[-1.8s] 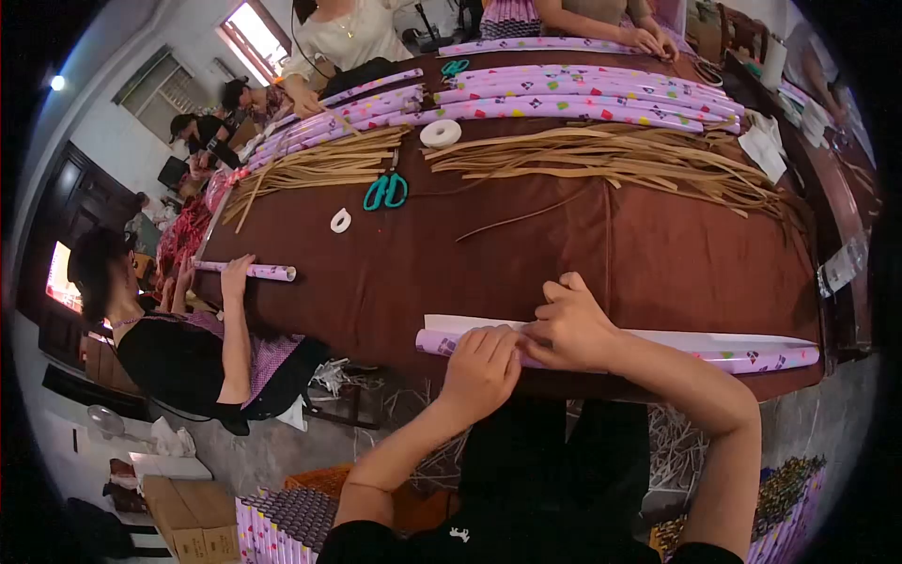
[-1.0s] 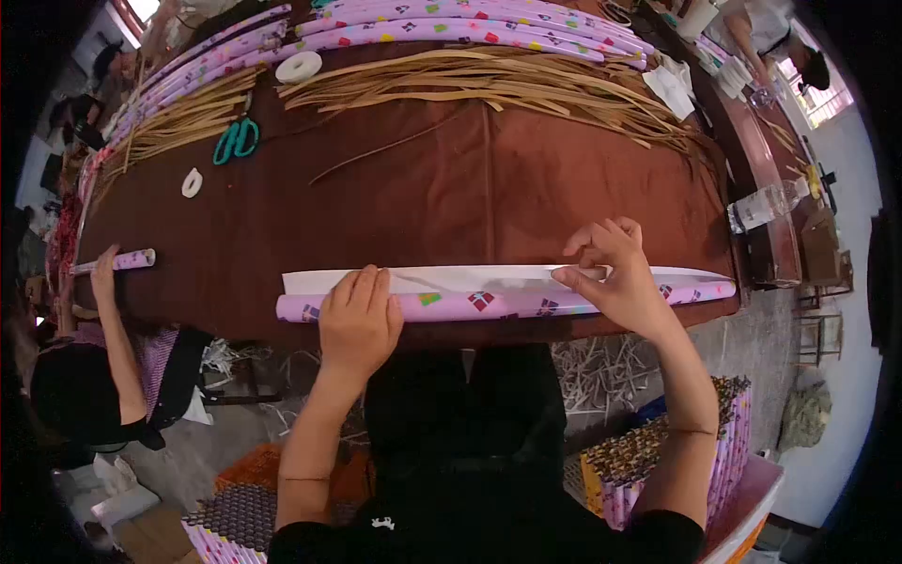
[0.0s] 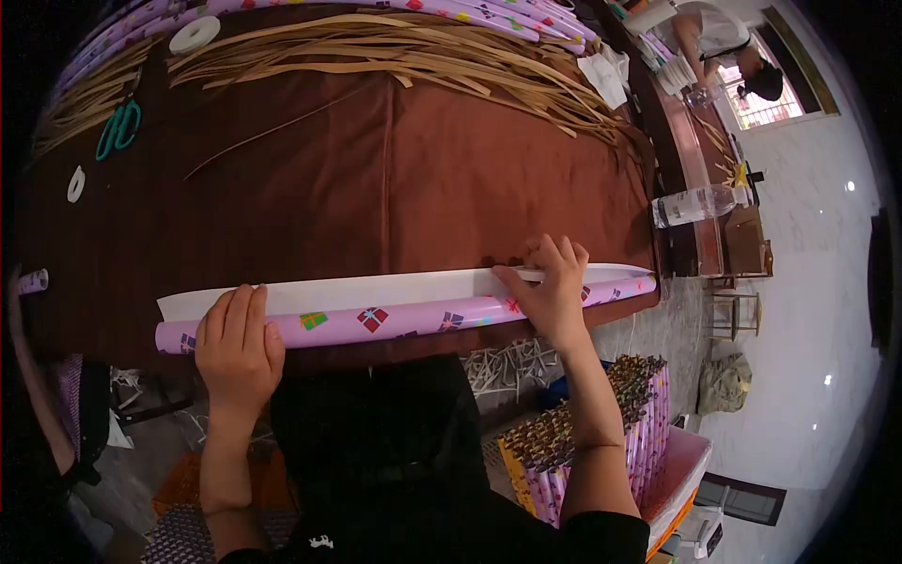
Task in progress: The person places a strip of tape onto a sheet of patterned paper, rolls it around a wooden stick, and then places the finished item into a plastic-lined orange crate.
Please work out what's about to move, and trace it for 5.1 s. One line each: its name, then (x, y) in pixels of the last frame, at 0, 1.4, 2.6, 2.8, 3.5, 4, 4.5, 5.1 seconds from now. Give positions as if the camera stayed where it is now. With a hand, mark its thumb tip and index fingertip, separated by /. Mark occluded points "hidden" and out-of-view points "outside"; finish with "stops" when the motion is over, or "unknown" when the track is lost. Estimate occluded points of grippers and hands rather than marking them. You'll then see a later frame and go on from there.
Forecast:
small white tape roll: (536, 274) (629, 283) (595, 270) (596, 270) (644, 275) (656, 290) (643, 279) (635, 271)
left hand: (263, 321)/(257, 288) (475, 319)/(463, 288) (536, 313)/(519, 287) (579, 297)/(570, 278) (575, 301)/(563, 276) (576, 302)/(562, 278) (577, 303)/(563, 276) (583, 301)/(570, 277)
right hand: (501, 270)/(523, 258) (604, 280)/(619, 268) (570, 265)/(592, 257) (572, 264)/(593, 254) (625, 269)/(644, 261) (638, 279)/(657, 279) (627, 269)/(644, 265) (620, 267)/(635, 257)

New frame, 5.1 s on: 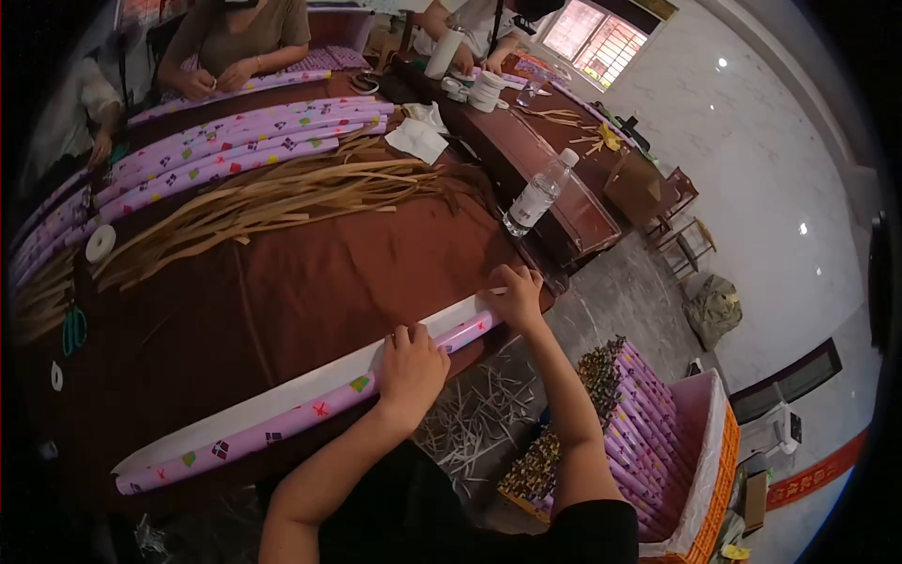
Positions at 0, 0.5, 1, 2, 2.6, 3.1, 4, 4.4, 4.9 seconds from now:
purple patterned paper roll: (318, 402) (298, 393) (310, 394) (312, 391) (313, 396) stops
small white tape roll: (500, 290) (508, 290) (516, 290) hidden (530, 296) (531, 299) hidden hidden hidden
left hand: (442, 346)/(422, 332) (475, 298)/(466, 284) (487, 299)/(478, 298) (492, 295)/(490, 292) stops
right hand: (484, 295)/(493, 278) (486, 293)/(491, 284) (498, 297)/(499, 287) (503, 301)/(504, 292) stops

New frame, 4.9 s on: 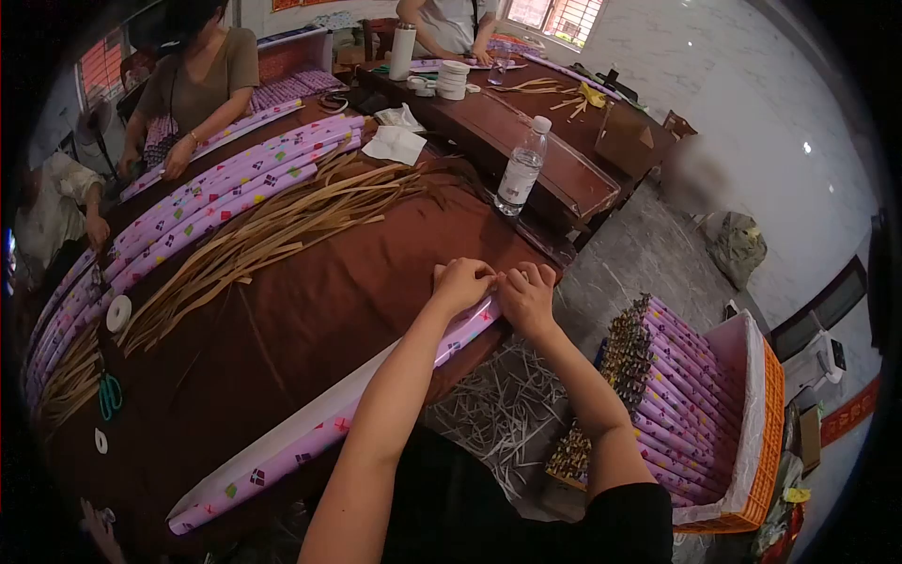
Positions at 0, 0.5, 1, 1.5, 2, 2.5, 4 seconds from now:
purple patterned paper roll: (340, 417) (345, 415) (300, 428) (309, 425) (319, 425) (318, 421) (356, 396)
small white tape roll: hidden (523, 272) (456, 217) (307, 167) (102, 455) stops
left hand: (493, 278)/(491, 278) (490, 275)/(486, 275) (442, 214)/(446, 214) (285, 184)/(306, 174) (96, 449)/(102, 458) (159, 473)/(154, 473) (278, 483)/(263, 471)
right hand: (501, 282)/(502, 280) (512, 276)/(515, 260) (487, 217)/(494, 215) (426, 329)/(439, 338) (424, 329)/(435, 337) (427, 328)/(437, 334) (211, 481)/(203, 484)

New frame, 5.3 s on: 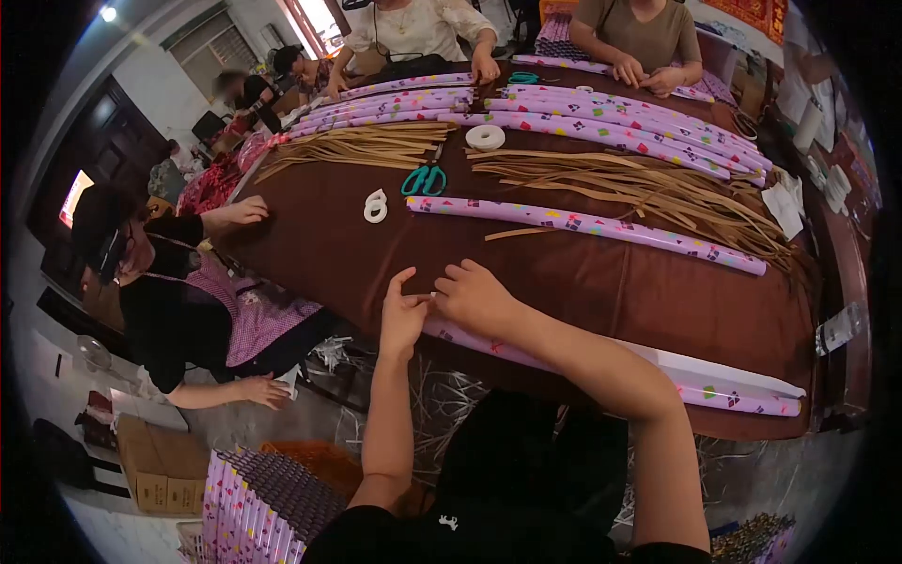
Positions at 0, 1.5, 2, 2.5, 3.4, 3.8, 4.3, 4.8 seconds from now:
white tape backing strip: hidden hidden (431, 301) (431, 302) (429, 299) (470, 284) (523, 267) hidden
left hand: (429, 302)/(413, 269) (426, 311)/(391, 272) (428, 307)/(392, 273) (428, 306)/(391, 274) (429, 308)/(388, 272) (432, 312)/(399, 274) (586, 390)/(591, 363) unknown
right hand: (450, 308)/(447, 301) (438, 308)/(447, 304) (441, 306)/(447, 302) (438, 308)/(447, 305) (437, 306)/(439, 298) (459, 261)/(463, 263) (498, 201)/(497, 208) unknown

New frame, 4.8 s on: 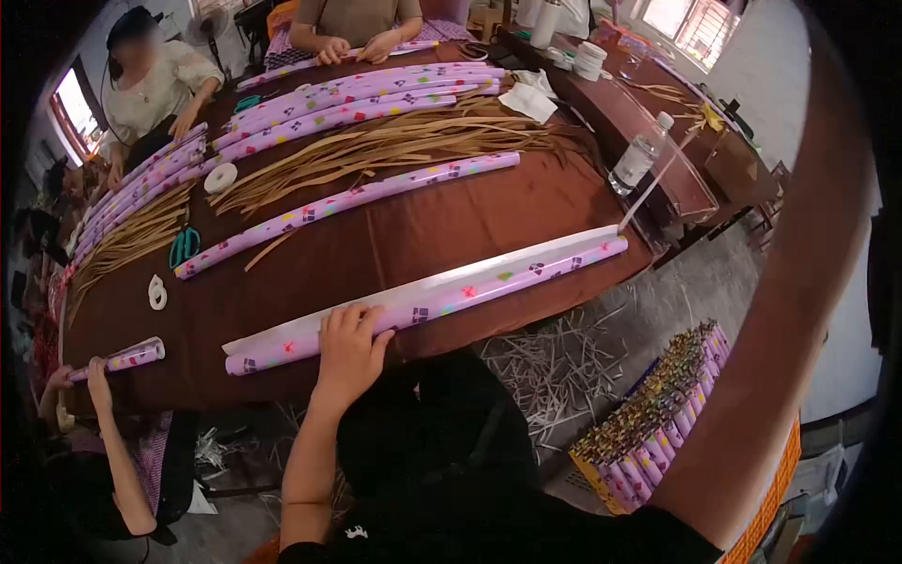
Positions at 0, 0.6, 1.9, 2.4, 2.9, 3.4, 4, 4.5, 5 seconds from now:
purple patterned paper roll: (421, 308) (429, 304) (429, 297) (434, 299) (428, 297) (425, 300) (416, 304) (418, 313) (402, 319)
long brown paper strip: (275, 244) (275, 244) (317, 196) (356, 174) (481, 376) (401, 298) (327, 294) (363, 308) (355, 339)

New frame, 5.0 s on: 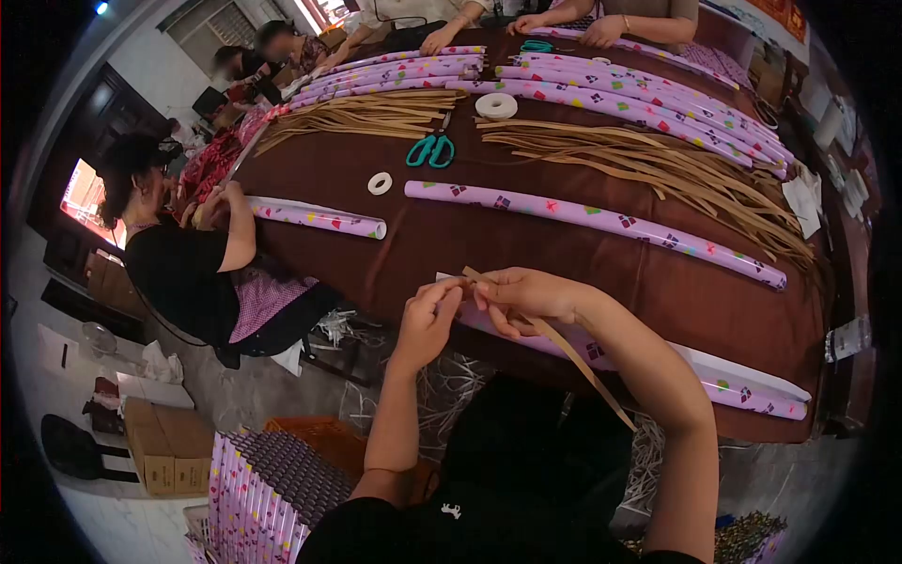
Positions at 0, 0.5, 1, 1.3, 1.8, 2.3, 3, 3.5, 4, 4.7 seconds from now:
long brown paper strip: (561, 343) (552, 337) (537, 333) (542, 334) (557, 322) (562, 330) (562, 338) (554, 340) (587, 371) (622, 337)
left hand: (458, 292)/(465, 280) (433, 285)/(434, 284) (424, 286)/(425, 288) (429, 286)/(428, 289) (431, 283)/(428, 288) (435, 279)/(424, 283) (436, 279)/(425, 281) (438, 280)/(430, 269) (491, 314)/(487, 295) (494, 320)/(496, 299)
right hand: (477, 280)/(486, 307) (482, 296)/(489, 317) (490, 301)/(499, 310) (494, 301)/(499, 309) (495, 301)/(499, 300) (495, 301)/(506, 299) (500, 299)/(507, 298) (502, 300)/(507, 296) (502, 301)/(514, 290) (648, 343)/(665, 323)

